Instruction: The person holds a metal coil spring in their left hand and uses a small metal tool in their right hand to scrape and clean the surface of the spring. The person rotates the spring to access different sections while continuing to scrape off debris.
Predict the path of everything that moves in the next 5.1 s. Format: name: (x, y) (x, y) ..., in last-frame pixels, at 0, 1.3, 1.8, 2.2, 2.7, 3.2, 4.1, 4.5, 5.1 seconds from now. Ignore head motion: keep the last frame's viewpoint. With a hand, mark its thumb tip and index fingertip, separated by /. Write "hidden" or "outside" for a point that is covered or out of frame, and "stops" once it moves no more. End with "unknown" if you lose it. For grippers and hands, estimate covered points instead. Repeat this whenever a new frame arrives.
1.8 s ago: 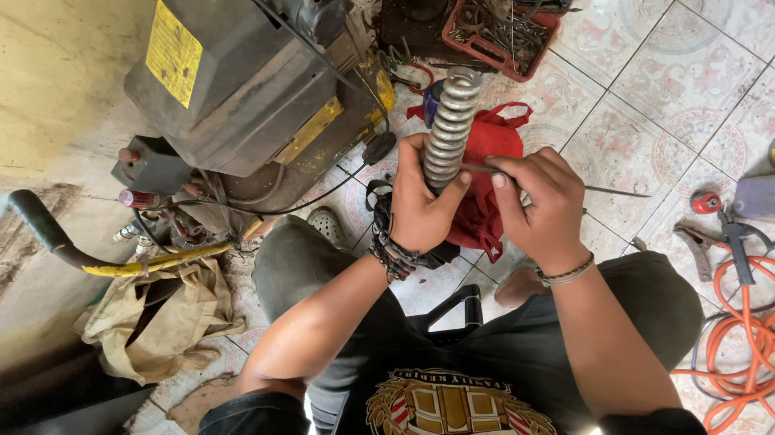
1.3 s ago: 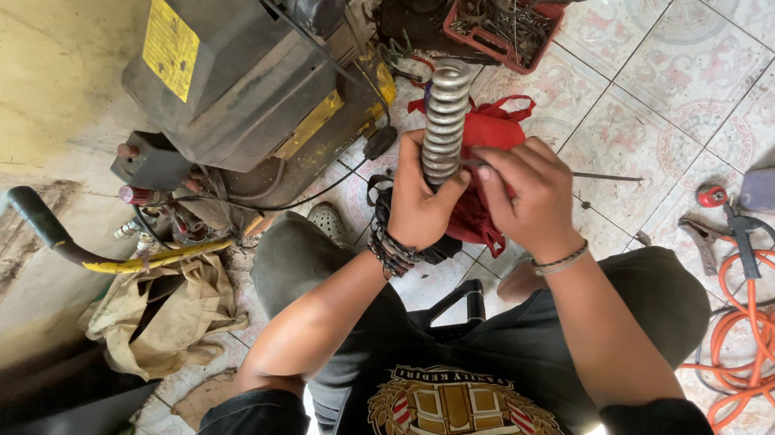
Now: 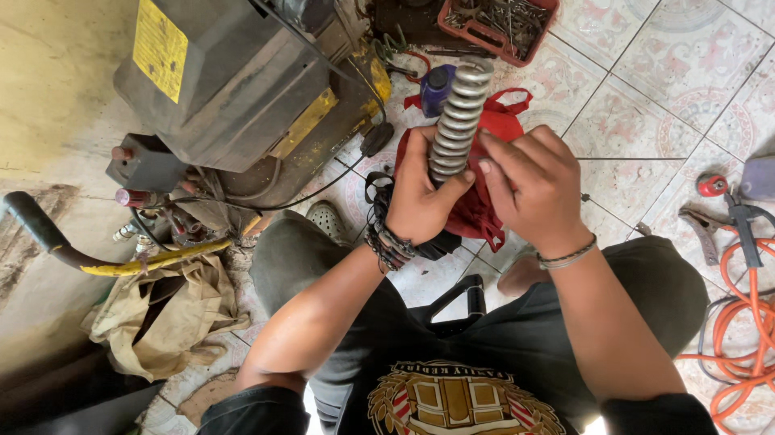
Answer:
silver coil spring: (458, 123) (463, 116) (459, 109) (455, 112) (451, 110) (431, 107) (445, 111) (460, 119) (463, 118)
thin flat metal scraping blade: (574, 160) (530, 167) (541, 170) (523, 166) (529, 171) (544, 165) (518, 168) stops
left hand: (465, 170)/(451, 141) (474, 170)/(443, 132) (464, 158)/(432, 127) (465, 157)/(433, 128) (459, 154)/(426, 127) (456, 155)/(433, 116) (467, 169)/(449, 129) (471, 175)/(451, 130) (468, 174)/(444, 124)
right hand: (484, 157)/(480, 132) (485, 152)/(479, 132) (487, 153)/(482, 134) (475, 152)/(471, 137) (480, 152)/(474, 136) (515, 149)/(501, 131) (489, 156)/(477, 134) (487, 153)/(478, 137) (481, 155)/(475, 139)

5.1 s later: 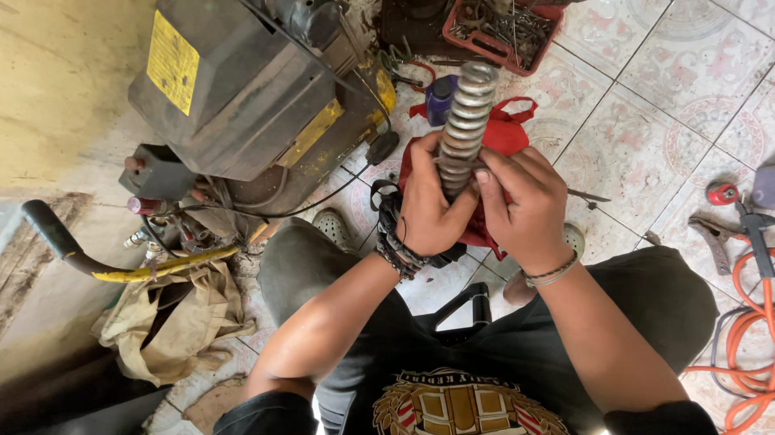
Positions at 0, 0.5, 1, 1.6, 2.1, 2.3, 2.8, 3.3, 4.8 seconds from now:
silver coil spring: (465, 129) (453, 126) (462, 130) (472, 137) (463, 132) (464, 133) (453, 130) (446, 128) (445, 131)
thin flat metal scraping blade: (523, 179) (542, 174) (555, 182) (557, 183) (533, 182) (523, 179) (521, 177) (521, 181) (512, 180)
left hand: (470, 185)/(446, 135) (457, 180)/(435, 134) (453, 185)/(447, 139) (456, 188)/(453, 143) (456, 181)/(444, 136) (461, 184)/(449, 140) (461, 182)/(442, 142) (459, 176)/(435, 136) (466, 183)/(450, 145)
right hand: (483, 166)/(477, 151) (489, 164)/(481, 148) (492, 171)/(482, 153) (495, 176)/(531, 111) (491, 176)/(524, 115) (482, 174)/(513, 113) (479, 169)/(508, 111) (483, 170)/(511, 114) (485, 168)/(494, 118)

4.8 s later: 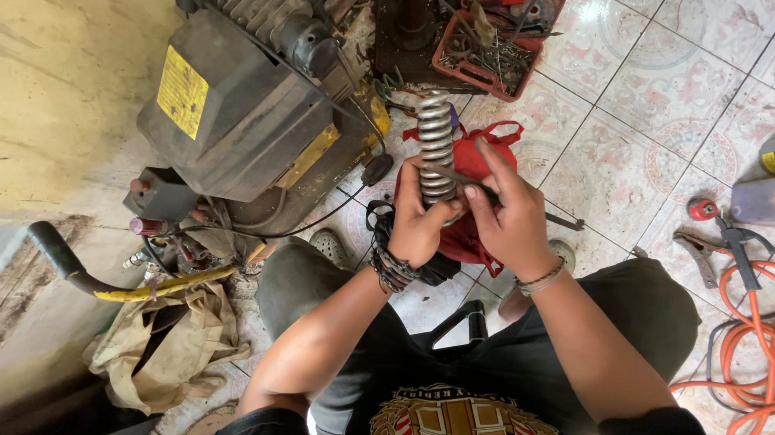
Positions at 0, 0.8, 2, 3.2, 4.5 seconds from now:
silver coil spring: (436, 152) (440, 153) (459, 155) stops
thin flat metal scraping blade: (499, 196) (509, 201) (518, 198) (520, 198) (552, 204)
left hand: (457, 200)/(441, 165) (458, 205)/(446, 171) (461, 205)/(447, 165) (461, 196)/(446, 149) (463, 200)/(437, 147)
right hand: (474, 186)/(480, 140) (471, 191)/(478, 146) (474, 194)/(494, 139) (474, 191)/(513, 126) (493, 191)/(521, 135)

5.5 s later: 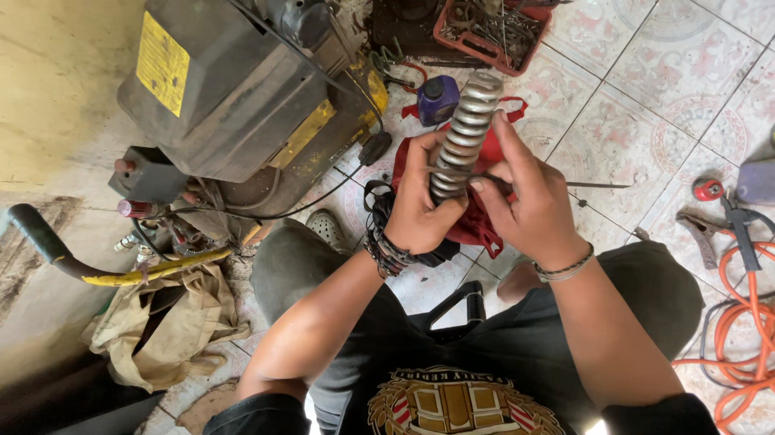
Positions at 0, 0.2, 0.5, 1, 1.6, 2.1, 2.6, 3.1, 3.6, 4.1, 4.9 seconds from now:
thin flat metal scraping blade: (533, 181) (534, 184) (520, 184) (535, 185) (550, 180) (555, 183) (542, 181) (530, 188) (549, 192) stops
left hand: (457, 196)/(454, 140) (453, 190)/(445, 133) (455, 185)/(436, 128) (457, 180)/(431, 123) (453, 191)/(448, 134) (454, 190)/(449, 136) (456, 195)/(446, 134) (466, 196)/(452, 139) (458, 189)/(437, 136) (475, 183)/(460, 124) (460, 192)/(448, 127)
right hand: (476, 175)/(501, 115) (492, 177)/(528, 107) (475, 176)/(515, 112) (491, 175)/(534, 109) (489, 175)/(525, 110) (497, 180)/(531, 107) (483, 178)/(537, 96) (477, 185)/(532, 109) (479, 184)/(531, 111) (488, 180)/(543, 103) (488, 183)/(532, 109)

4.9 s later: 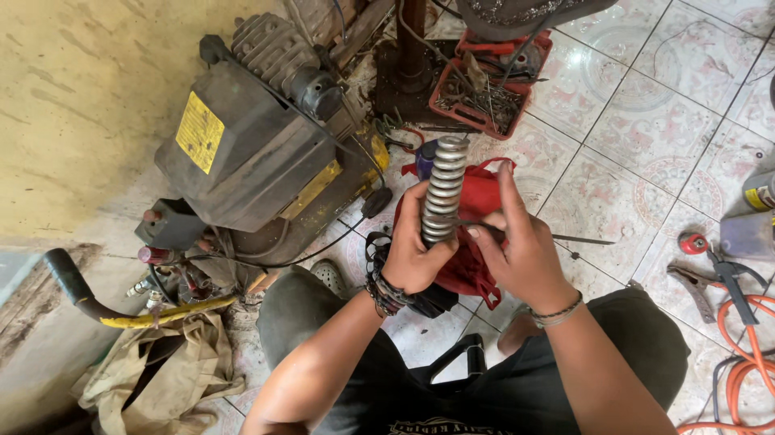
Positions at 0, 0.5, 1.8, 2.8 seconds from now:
thin flat metal scraping blade: (530, 233) (521, 228) (526, 231) (510, 230)
left hand: (451, 237)/(439, 181) (446, 248)/(447, 186) (439, 244)/(441, 183) (436, 230)/(429, 174)
right hand: (476, 229)/(508, 167) (474, 226)/(499, 165) (476, 230)/(510, 169) (464, 222)/(491, 165)

